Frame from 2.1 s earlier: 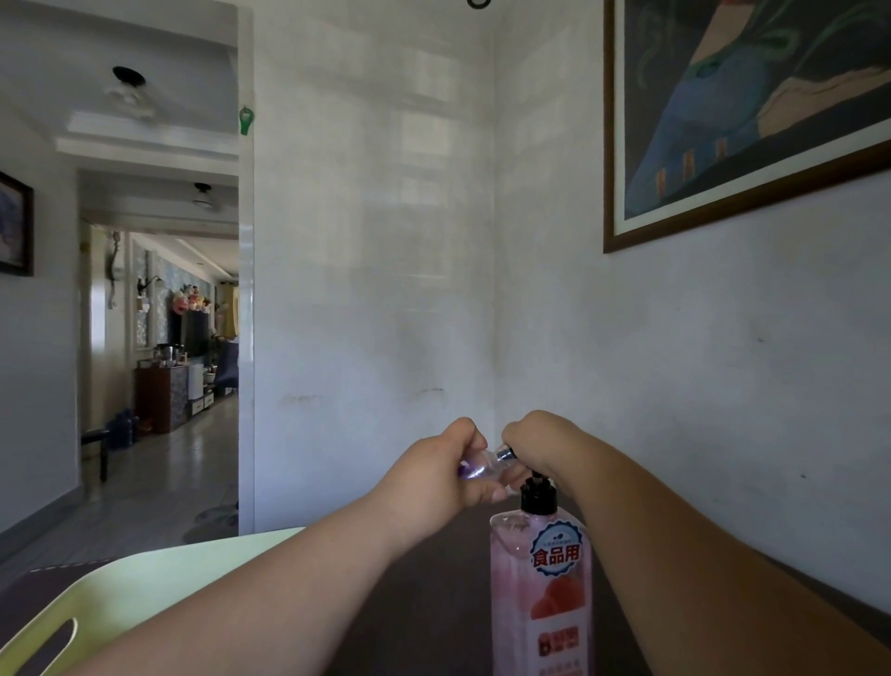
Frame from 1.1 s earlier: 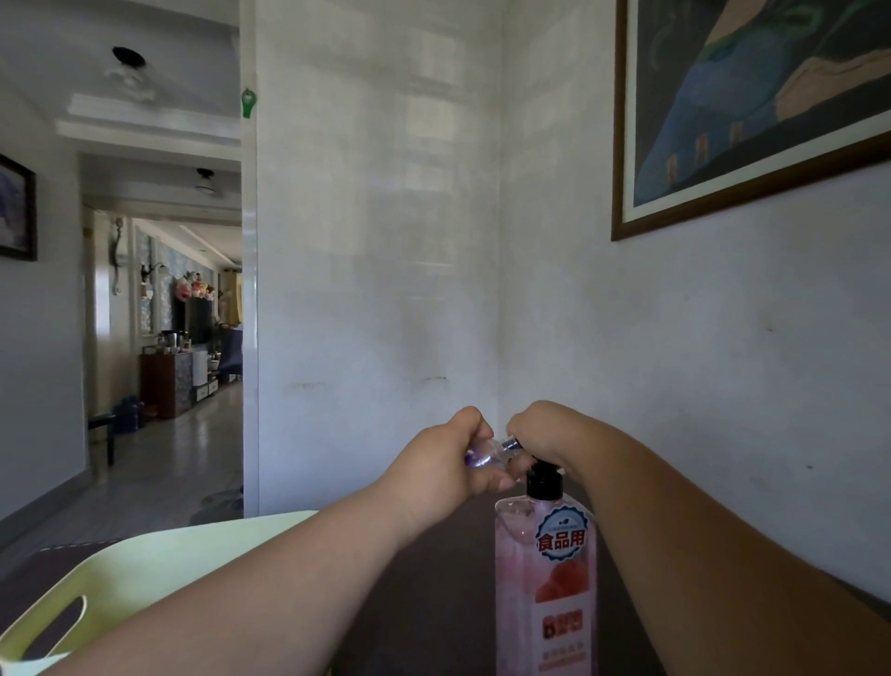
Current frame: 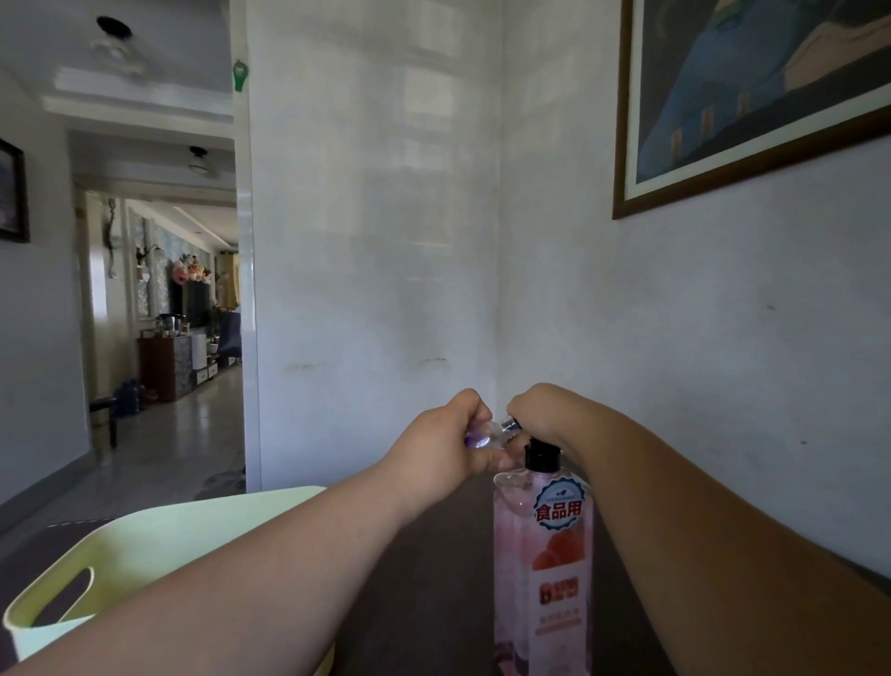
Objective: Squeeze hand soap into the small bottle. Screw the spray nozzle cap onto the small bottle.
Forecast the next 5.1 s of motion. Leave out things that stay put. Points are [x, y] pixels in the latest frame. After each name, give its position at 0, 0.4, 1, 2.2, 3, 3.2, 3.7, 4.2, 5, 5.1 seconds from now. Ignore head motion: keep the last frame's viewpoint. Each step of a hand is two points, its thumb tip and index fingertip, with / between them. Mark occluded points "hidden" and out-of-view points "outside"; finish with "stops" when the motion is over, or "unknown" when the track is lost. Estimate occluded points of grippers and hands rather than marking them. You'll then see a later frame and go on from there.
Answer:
small clear bottle with purple label: [479, 439] [479, 427] [479, 438] [479, 428] [472, 458] [468, 487] [289, 596] outside outside outside
white spray nozzle cap with tube: hidden hidden hidden hidden hidden hidden outside outside [310, 502] [296, 511]
pink hand soap pump bottle: [543, 551] [544, 551] [543, 552] [544, 553] [543, 553] [543, 553] [536, 574] stops
left hand: [509, 456]/[482, 424] [511, 446]/[484, 410] [511, 455]/[484, 421] [511, 446]/[484, 411] [514, 460]/[480, 435] [508, 467]/[474, 448] [332, 566]/[300, 539] outside outside outside
right hand: [519, 415]/[516, 438] [520, 401]/[518, 418] [519, 430]/[523, 431] [511, 416]/[520, 414] [509, 389]/[510, 410] [494, 364]/[502, 397] [344, 467]/[335, 469] outside [323, 487]/[305, 488] [310, 496]/[292, 497]

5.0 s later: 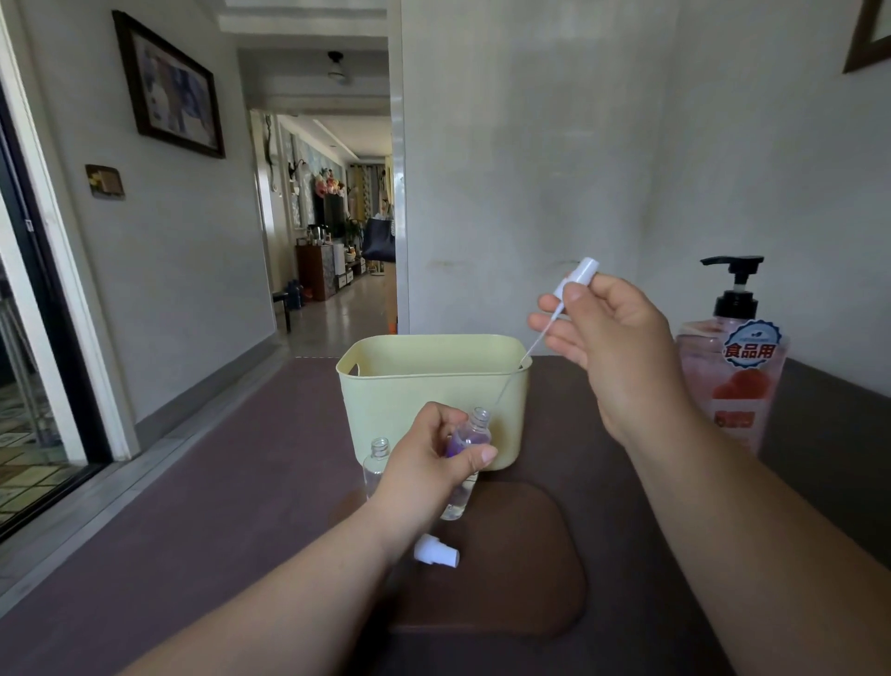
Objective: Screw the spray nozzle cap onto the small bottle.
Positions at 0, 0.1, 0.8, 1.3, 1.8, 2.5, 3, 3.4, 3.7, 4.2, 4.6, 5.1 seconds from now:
small clear bottle with purple label: [465, 464] [467, 466] [466, 470] [468, 469] [466, 469] [480, 468] [477, 469] [477, 469] [478, 472] [500, 465] stops
white spray nozzle cap with tube: [574, 284] [562, 291] [485, 405] [485, 404] [484, 402] [499, 402] [491, 401] [489, 403] [490, 404] [500, 399] [495, 403] [492, 404]
left hand: [494, 452]/[470, 436] [496, 453]/[472, 436] [496, 448]/[472, 435] [497, 445]/[474, 428] [500, 443]/[473, 428] [511, 443]/[486, 428] [508, 443]/[480, 427] [509, 443]/[481, 428] [509, 444]/[483, 428] [517, 442]/[501, 428] [516, 458]/[509, 423] [488, 431]/[460, 373]
right hand: [570, 286]/[560, 282] [559, 293]/[549, 289] [472, 409]/[476, 408] [476, 397]/[474, 383] [472, 412]/[471, 411] [476, 412]/[475, 404] [483, 408]/[471, 404] [479, 411]/[475, 407] [483, 411]/[471, 417] [493, 403]/[489, 409] [494, 417]/[493, 398] [502, 395]/[504, 377]

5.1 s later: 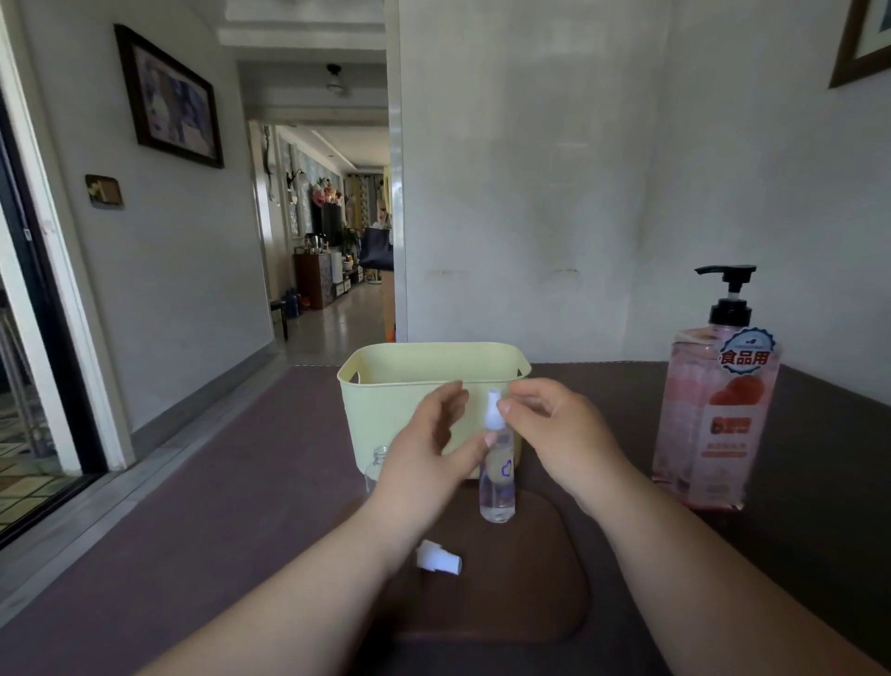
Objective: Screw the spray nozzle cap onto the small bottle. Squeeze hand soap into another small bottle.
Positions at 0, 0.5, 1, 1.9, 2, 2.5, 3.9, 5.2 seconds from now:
small clear bottle with purple label: [497, 475] [516, 467] stops
small clear bottle with blue sticker: [374, 471] [386, 493] [574, 358] [676, 334] [675, 337] [678, 346] [644, 293] [644, 301]
pink hand soap pump bottle: [716, 403] [716, 403] [716, 403] [714, 407] [713, 406] [706, 425] [673, 451] [671, 452]
left hand: [490, 437]/[462, 381] [408, 499]/[389, 473] [576, 368]/[552, 349] [679, 338]/[649, 320] [679, 341]/[649, 324] [685, 355]/[652, 330] [648, 317]/[633, 288] [651, 331]/[657, 307]
right hand: [504, 402]/[506, 384] [509, 400]/[503, 379] [599, 367]/[597, 343] [709, 288]/[704, 310] [709, 286]/[705, 312] [711, 289]/[705, 319] [665, 273]/[653, 287] [654, 301]/[643, 315]

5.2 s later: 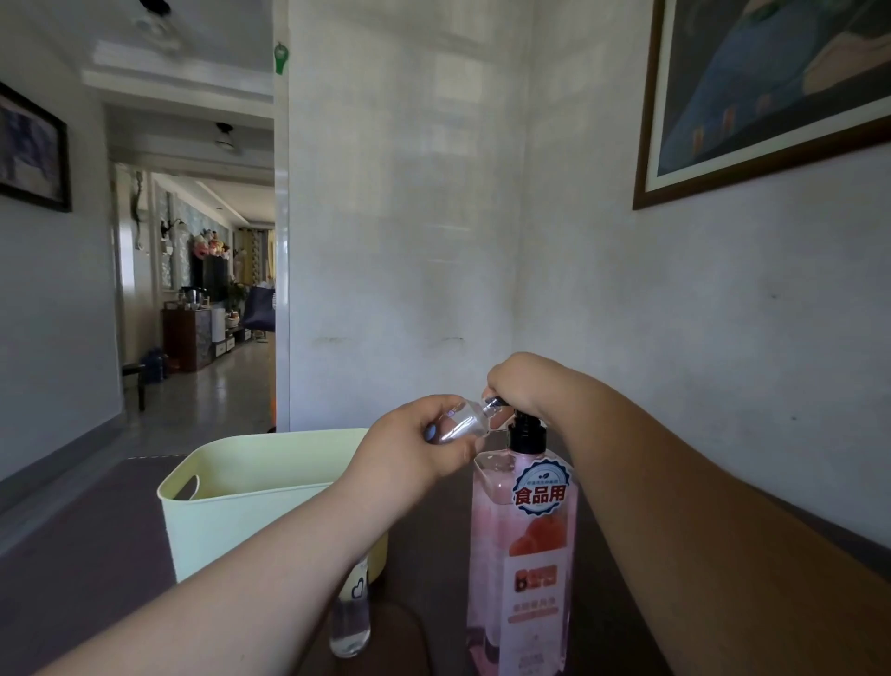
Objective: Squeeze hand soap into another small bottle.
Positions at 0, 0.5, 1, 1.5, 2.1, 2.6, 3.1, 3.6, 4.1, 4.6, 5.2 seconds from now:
small clear bottle with blue sticker: [458, 424] [456, 409] [456, 421] [456, 421] [456, 407] [455, 419] [456, 409] [456, 419] [456, 409] [456, 414] [457, 405]
left hand: [484, 436]/[487, 414] [481, 424]/[471, 389] [478, 432]/[468, 410] [479, 434]/[470, 408] [477, 419]/[463, 385] [478, 432]/[465, 407] [478, 422]/[471, 393] [481, 431]/[472, 405] [479, 423]/[464, 400] [479, 429]/[469, 405] [479, 420]/[471, 395]
right hand: [498, 395]/[490, 408] [502, 370]/[495, 384] [490, 371]/[488, 383] [495, 385]/[483, 398] [495, 370]/[485, 383] [482, 396]/[481, 400] [497, 372]/[484, 387] [493, 388]/[487, 392] [492, 375]/[479, 390] stops

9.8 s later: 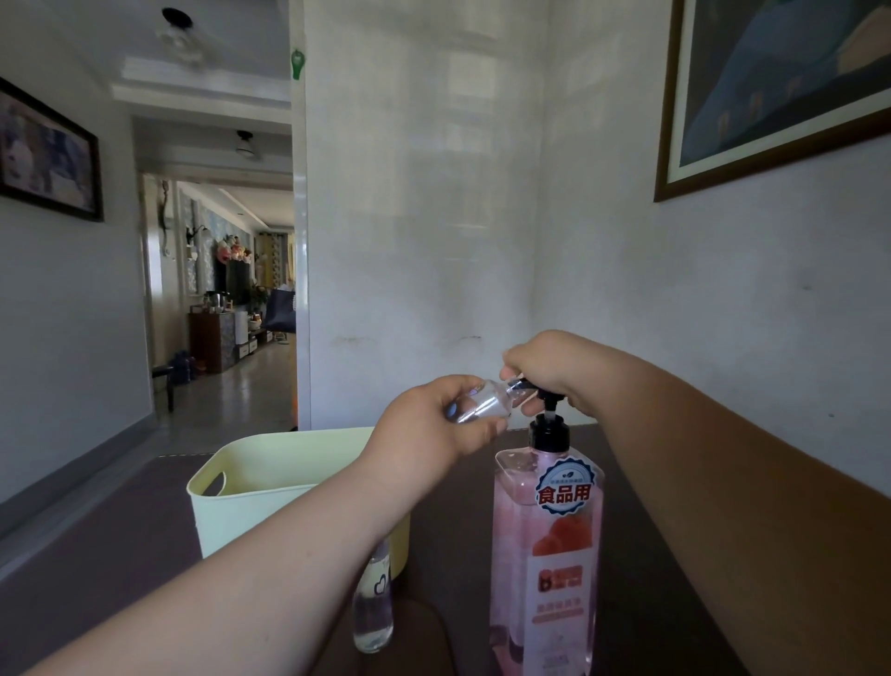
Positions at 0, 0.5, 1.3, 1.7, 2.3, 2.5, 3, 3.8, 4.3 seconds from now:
left hand: [503, 419]/[498, 390] [503, 432]/[497, 404] [503, 432]/[498, 407] [503, 418]/[497, 392] [506, 433]/[500, 407] [507, 430]/[502, 407] [501, 420]/[493, 389] [502, 424]/[500, 399] [503, 437]/[493, 403]
right hand: [515, 361]/[502, 380] [513, 388]/[505, 399] [514, 398]/[505, 408] [514, 366]/[505, 383] [512, 390]/[504, 398] [516, 386]/[507, 401] [513, 372]/[509, 393] [516, 367]/[508, 387] [509, 383]/[505, 402]

